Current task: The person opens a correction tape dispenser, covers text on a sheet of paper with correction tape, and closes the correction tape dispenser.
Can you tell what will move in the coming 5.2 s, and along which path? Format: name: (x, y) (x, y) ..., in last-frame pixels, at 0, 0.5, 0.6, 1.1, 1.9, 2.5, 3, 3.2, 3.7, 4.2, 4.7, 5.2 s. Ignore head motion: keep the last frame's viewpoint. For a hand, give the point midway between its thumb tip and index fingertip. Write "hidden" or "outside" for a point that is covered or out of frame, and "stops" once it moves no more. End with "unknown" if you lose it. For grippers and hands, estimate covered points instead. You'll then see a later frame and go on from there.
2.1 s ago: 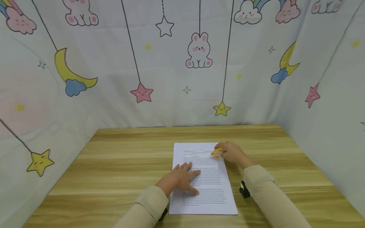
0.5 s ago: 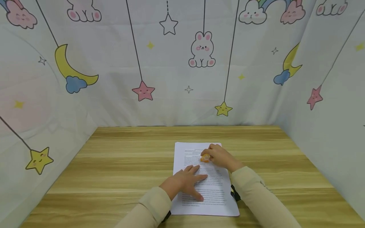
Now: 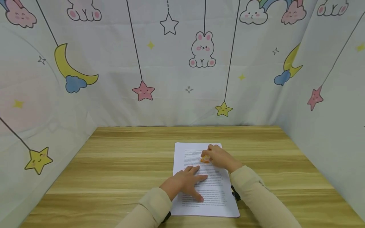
orange correction tape dispenser: (205, 159) (204, 159) (204, 159) (206, 159) (212, 159) (216, 159) (220, 159) (222, 160) (226, 156) (218, 159) (207, 159) (194, 158)
right hand: (202, 157) (200, 159) (200, 158) (202, 158) (207, 157) (212, 158) (216, 157) (219, 158) (222, 154) (215, 156) (203, 157) (191, 157)

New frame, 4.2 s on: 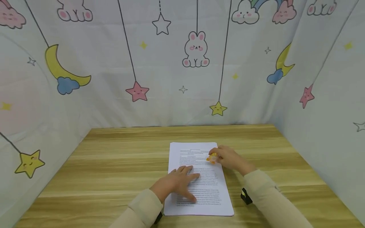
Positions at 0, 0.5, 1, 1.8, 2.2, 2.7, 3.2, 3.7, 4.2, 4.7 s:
orange correction tape dispenser: (213, 158) (201, 159) (189, 158) (184, 160) (185, 161) (187, 161) (191, 161) (194, 160) (199, 161) (204, 161)
left hand: (195, 186) (185, 188) (185, 188) unknown
right hand: (209, 156) (198, 156) (186, 156) (181, 159) (181, 159) (185, 159) (190, 159) (191, 159) (194, 159) (200, 159)

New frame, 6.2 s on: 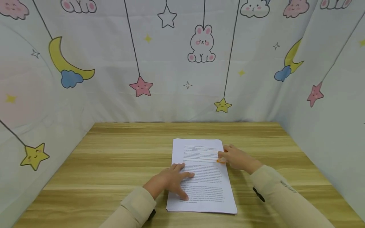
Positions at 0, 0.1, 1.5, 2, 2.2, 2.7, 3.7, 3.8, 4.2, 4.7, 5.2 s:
orange correction tape dispenser: (222, 160) (223, 160) (215, 161) (207, 159) (206, 158) (204, 159) (207, 159) (208, 159) (211, 159) (214, 159) (217, 159)
right hand: (219, 158) (219, 158) (212, 158) (204, 157) (203, 156) (200, 156) (203, 157) (205, 157) (208, 157) (211, 157) (213, 157)

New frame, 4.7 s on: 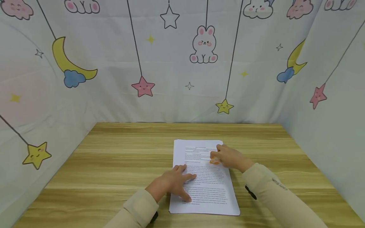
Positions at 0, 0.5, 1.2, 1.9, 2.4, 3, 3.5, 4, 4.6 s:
orange correction tape dispenser: (215, 160) (218, 160) (222, 161) (226, 161) (228, 158) (217, 161) (212, 152) (214, 151) (209, 152)
right hand: (212, 158) (214, 158) (219, 158) (222, 160) (225, 155) (214, 159) (209, 150) (211, 149) (205, 150)

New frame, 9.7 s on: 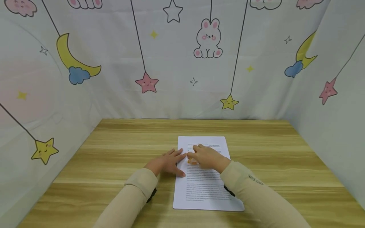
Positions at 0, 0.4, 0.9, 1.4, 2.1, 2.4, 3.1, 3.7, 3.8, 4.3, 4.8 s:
orange correction tape dispenser: (193, 161) (194, 161) (195, 161) (198, 161) (205, 161) (206, 161) (217, 158) (217, 161) stops
right hand: (191, 159) (191, 159) (192, 159) (195, 160) (201, 160) (203, 159) (215, 156) (213, 158) stops

